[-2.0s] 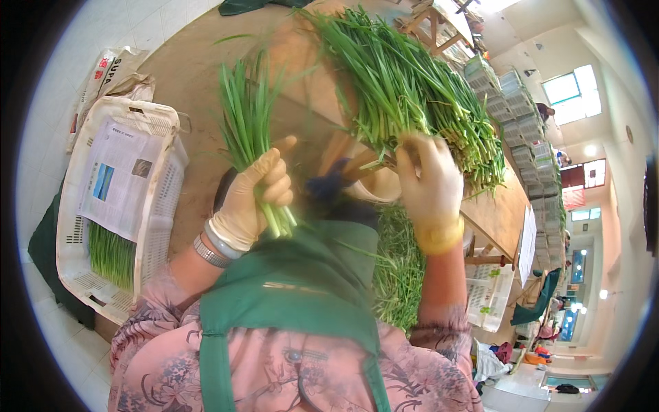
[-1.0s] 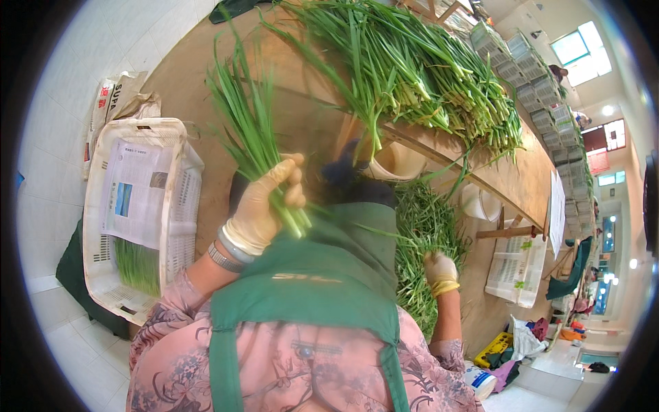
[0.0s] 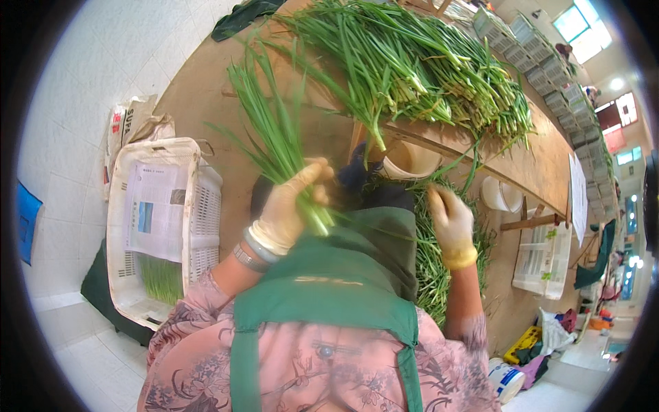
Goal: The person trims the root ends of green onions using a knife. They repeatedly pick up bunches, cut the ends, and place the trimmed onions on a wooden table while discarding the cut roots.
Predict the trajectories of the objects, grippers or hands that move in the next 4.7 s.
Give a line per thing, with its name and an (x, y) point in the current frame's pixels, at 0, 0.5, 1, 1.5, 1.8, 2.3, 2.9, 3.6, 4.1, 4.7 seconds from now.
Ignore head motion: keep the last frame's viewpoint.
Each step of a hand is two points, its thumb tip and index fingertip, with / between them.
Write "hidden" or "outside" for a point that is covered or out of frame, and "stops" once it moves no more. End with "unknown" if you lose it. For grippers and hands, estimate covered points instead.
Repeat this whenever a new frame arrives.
bunch of green onions: (282, 152) (293, 155) (288, 160) (265, 175) (238, 170) (292, 175) (306, 172) (292, 180) (287, 183) (242, 160)
single green onion stalk: (367, 113) (321, 152) (317, 176) hidden hidden hidden hidden hidden hidden hidden
single green onion stalk: hidden hidden hidden hidden hidden (338, 182) (346, 194) (343, 223) hidden hidden
left hand: (312, 168)/(320, 162) (323, 176)/(327, 167) (322, 179)/(325, 166) (293, 215)/(307, 175) (265, 200)/(286, 170) (325, 200)/(326, 191) (342, 196)/(341, 171) (329, 220)/(331, 183) (326, 222)/(325, 172) (255, 162)/(276, 137)
right hand: (433, 195)/(432, 188) (345, 211)/(340, 211) (426, 251)/(426, 244) (351, 110)/(359, 100) (376, 114)/(387, 111) (372, 228)/(364, 219) (426, 246)/(417, 240) (474, 244)/(454, 235) (352, 238)/(351, 232) (352, 127)/(363, 131)

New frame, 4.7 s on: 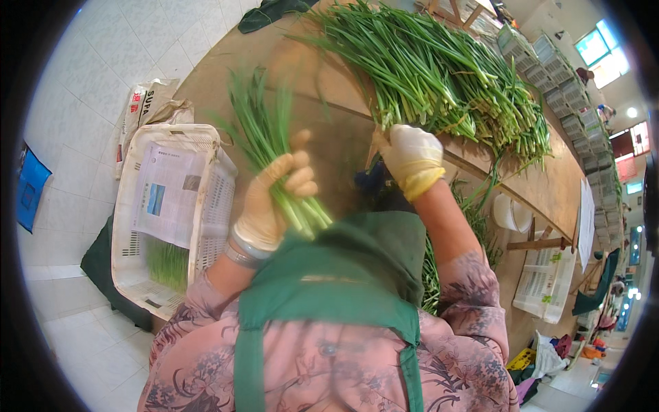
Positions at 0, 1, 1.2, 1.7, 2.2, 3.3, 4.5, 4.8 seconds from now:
bunch of green onions: (271, 152) (318, 168) (288, 158) (269, 155) (284, 173) (324, 157) (335, 164) (328, 163)
left hand: (285, 155)/(307, 134) (351, 201)/(353, 187) (331, 185)/(333, 169) (323, 178)/(324, 166) (304, 220)/(320, 188) (351, 189)/(352, 183) (363, 197)/(366, 184) (360, 209)/(364, 185)
right hand: (380, 132)/(390, 137) (367, 236)/(368, 231) (378, 235)/(378, 215) (369, 209)/(359, 204) (450, 179)/(453, 164) (366, 223)/(376, 225) (448, 252)/(449, 243) (359, 229)/(364, 217)

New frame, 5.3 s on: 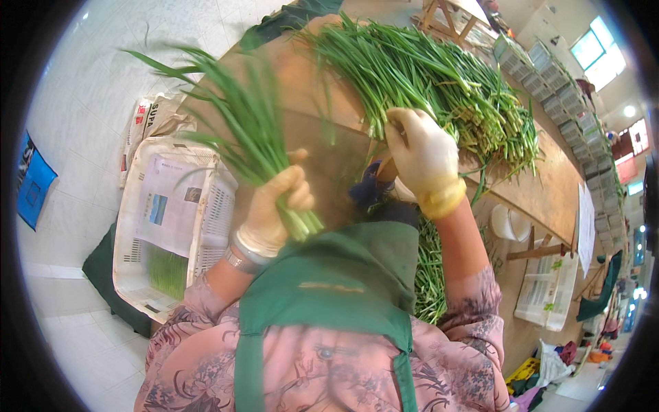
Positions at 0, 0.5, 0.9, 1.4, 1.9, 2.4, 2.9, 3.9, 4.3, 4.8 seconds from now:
bunch of green onions: (263, 149) (248, 156) (272, 167) (272, 164) (312, 173) (314, 174) (319, 176) (249, 146) (273, 155) (307, 170)
single green onion stalk: hidden hidden hidden (363, 119) (346, 178) (352, 190) (363, 198) hidden hidden hidden
left hand: (290, 171)/(303, 155) (278, 176)/(287, 165) (303, 187)/(306, 178) (306, 185)/(309, 175) (342, 201)/(346, 194) (349, 203)/(354, 197) (358, 206)/(353, 196) (283, 177)/(299, 148) (302, 181)/(310, 166) (337, 201)/(340, 190)
right hand: (388, 131)/(391, 123) (402, 105)/(408, 107) (372, 140)/(388, 143) (368, 162)/(380, 165) (359, 224)/(358, 217) (380, 217)/(366, 215) (442, 266)/(448, 255) (371, 174)/(375, 177) (377, 149)/(385, 159) (344, 220)/(344, 218)

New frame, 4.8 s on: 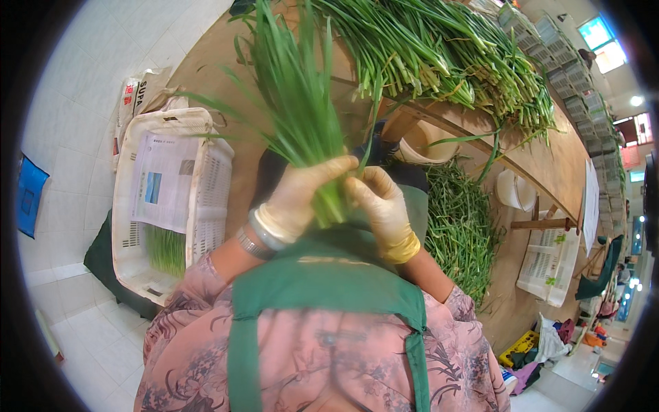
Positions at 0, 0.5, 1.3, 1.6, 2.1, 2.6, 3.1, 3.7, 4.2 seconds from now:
bunch of green onions: (307, 129) (275, 119) (267, 122) (275, 116) (293, 122) (318, 134) (259, 123) (259, 126) (321, 142)
left hand: (342, 162)/(345, 150) (300, 131)/(315, 110) (300, 145)/(306, 131) (306, 140)/(312, 124) (325, 150)/(331, 139) (353, 169)/(352, 153) (294, 153)/(298, 125) (299, 147)/(302, 135) (345, 174)/(359, 158)
right hand: (351, 184)/(351, 182) (441, 212)/(446, 209) (443, 233)/(452, 232) (372, 112)/(389, 119) (360, 181)/(371, 183) (376, 190)/(370, 185) (447, 216)/(452, 208) (377, 130)/(376, 146) (363, 215)/(354, 231)

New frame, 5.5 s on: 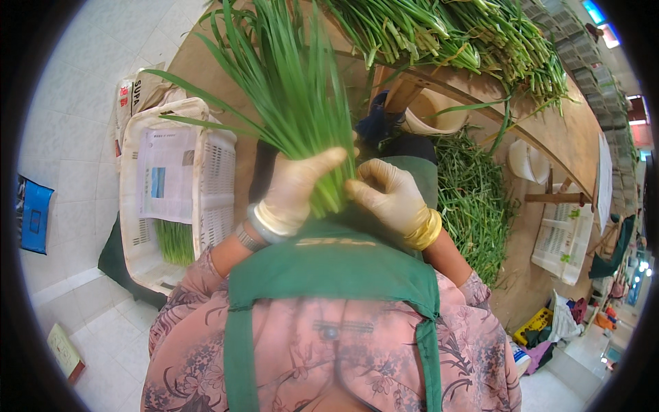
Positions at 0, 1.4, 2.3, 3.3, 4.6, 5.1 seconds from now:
bunch of green onions: (307, 124) (294, 118) (296, 118) (286, 109) (244, 119) (233, 108)
left hand: (339, 153)/(338, 133) (334, 154)/(333, 133) (332, 148)/(336, 127) (322, 147)/(324, 118) (279, 146)/(285, 117) (272, 123)/(278, 97)
right hand: (354, 183)/(357, 182) (373, 179)/(364, 178) (364, 177)/(364, 166) (462, 219)/(464, 209) (367, 200)/(366, 193) (375, 74)/(388, 80)

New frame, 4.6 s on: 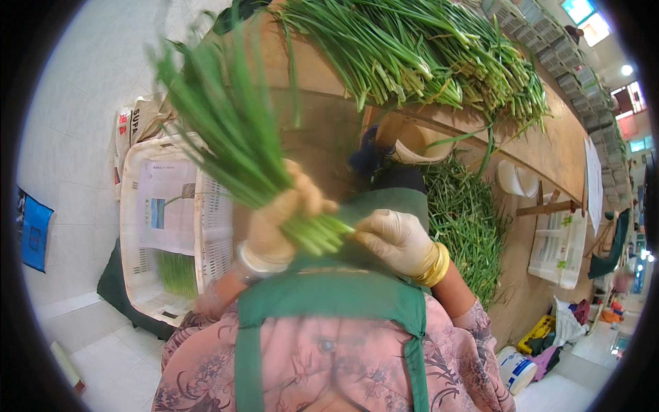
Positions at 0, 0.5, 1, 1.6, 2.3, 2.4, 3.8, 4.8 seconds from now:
bunch of green onions: (252, 165) (240, 151) (246, 156) (305, 157) (291, 160) (286, 159) (339, 115) (622, 214)
left hand: (286, 191)/(289, 162) (277, 167)/(280, 141) (277, 167)/(283, 144) (339, 183)/(344, 166) (327, 190)/(326, 164) (329, 189)/(327, 163) (384, 198)/(376, 160) (441, 227)/(463, 207)
right hand: (364, 233)/(362, 227) (367, 115)/(379, 119) (364, 118)/(364, 129) (364, 226)/(373, 222) (414, 227)/(414, 229) (424, 233)/(423, 232) (427, 237)/(447, 193) (615, 206)/(611, 197)

